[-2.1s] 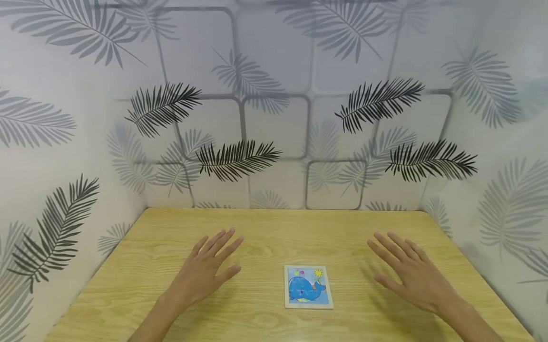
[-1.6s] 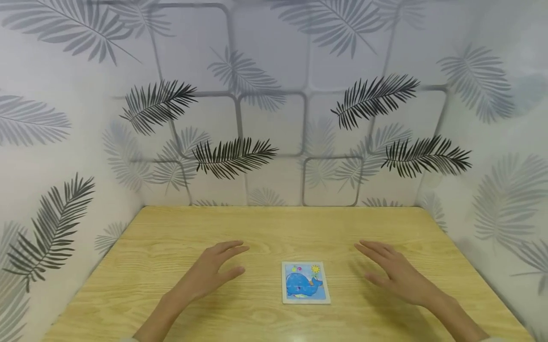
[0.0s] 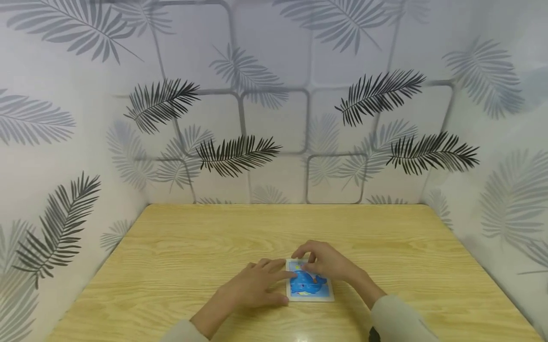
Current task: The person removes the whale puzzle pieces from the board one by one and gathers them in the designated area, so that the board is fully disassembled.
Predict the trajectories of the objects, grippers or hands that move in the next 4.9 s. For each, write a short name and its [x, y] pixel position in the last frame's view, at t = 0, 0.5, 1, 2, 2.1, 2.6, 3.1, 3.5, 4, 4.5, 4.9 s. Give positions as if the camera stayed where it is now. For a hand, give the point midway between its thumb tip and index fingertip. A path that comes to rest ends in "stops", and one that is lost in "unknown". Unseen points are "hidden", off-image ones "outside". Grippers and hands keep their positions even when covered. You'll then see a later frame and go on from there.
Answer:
light blue corner puzzle piece: [294, 266] [294, 266] [294, 266] [295, 265] [295, 265] [296, 265] [295, 265] [296, 265] [306, 261] [340, 258] [349, 263]
right hand: [298, 255] [298, 258] [296, 258] [297, 257] [296, 259] [296, 259] [295, 258] [297, 258] [307, 253] [337, 251] [345, 256]

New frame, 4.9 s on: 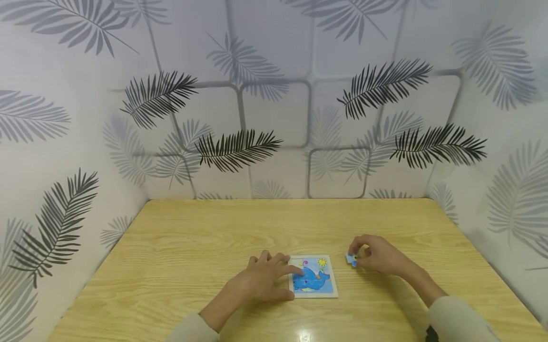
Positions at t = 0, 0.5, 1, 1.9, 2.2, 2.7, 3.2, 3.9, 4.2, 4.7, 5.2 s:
puzzle piece with pink spot: [308, 262] [308, 262] [308, 262] [308, 262] [309, 262] [309, 261] [309, 261] [311, 262] [310, 261] [311, 260] [318, 258]
right hand: [347, 252] [350, 255] [349, 250] [307, 259] [309, 259] [309, 260] [307, 258] [308, 259] [309, 259] [306, 258] [317, 251]

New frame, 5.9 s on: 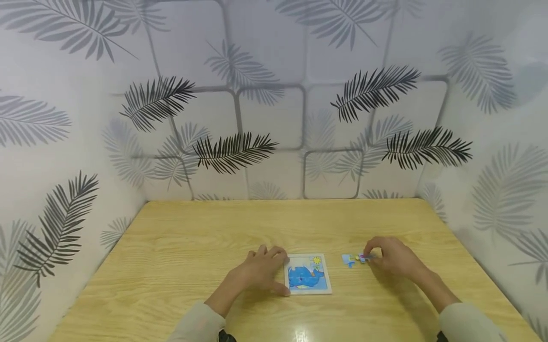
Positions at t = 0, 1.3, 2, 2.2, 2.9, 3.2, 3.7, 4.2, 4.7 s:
puzzle piece with yellow sun: [318, 260] [318, 260] [319, 258] [320, 258] [347, 249] [372, 253] [386, 257] stops
right hand: [361, 252] [321, 250] [312, 259] [312, 259] [344, 245] [367, 246] [381, 250] [381, 252] [379, 248]

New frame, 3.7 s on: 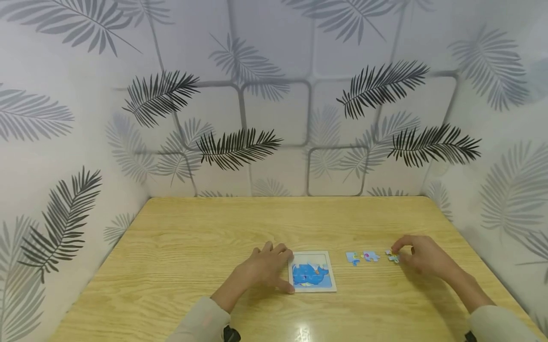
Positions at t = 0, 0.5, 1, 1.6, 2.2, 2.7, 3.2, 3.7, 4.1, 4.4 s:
blue whale head puzzle piece: [298, 269] [298, 269] [298, 269] [298, 269] [298, 269] [299, 268] [299, 267] [300, 267] [305, 267] [323, 263]
right hand: [386, 249] [386, 250] [383, 246] [340, 243] [305, 259] [297, 262] [298, 262] [297, 263] [304, 260] [319, 257]

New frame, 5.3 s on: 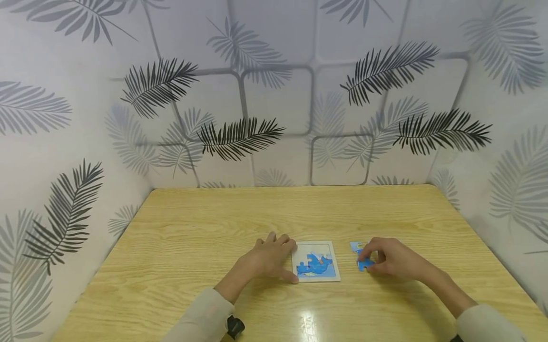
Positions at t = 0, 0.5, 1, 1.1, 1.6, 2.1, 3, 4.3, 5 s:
blue whale body puzzle piece: [314, 260] [314, 260] [314, 260] [314, 260] [314, 260] [314, 260] [316, 257] [380, 259] [383, 265]
right hand: [358, 258] [356, 259] [356, 258] [354, 255] [322, 251] [311, 252] [312, 252] [376, 252] [376, 258]

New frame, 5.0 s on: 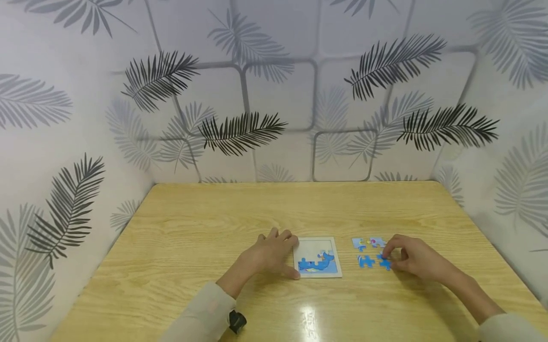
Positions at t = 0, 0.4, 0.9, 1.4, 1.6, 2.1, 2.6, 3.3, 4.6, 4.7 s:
blue whale tail puzzle piece: [328, 256] [328, 256] [328, 256] [328, 256] [327, 256] [328, 256] [327, 254] [352, 245] [408, 261] [408, 261]
right hand: [378, 255] [368, 246] [335, 246] [324, 250] [323, 250] [323, 250] [323, 250] [343, 241] [399, 257] [399, 257]

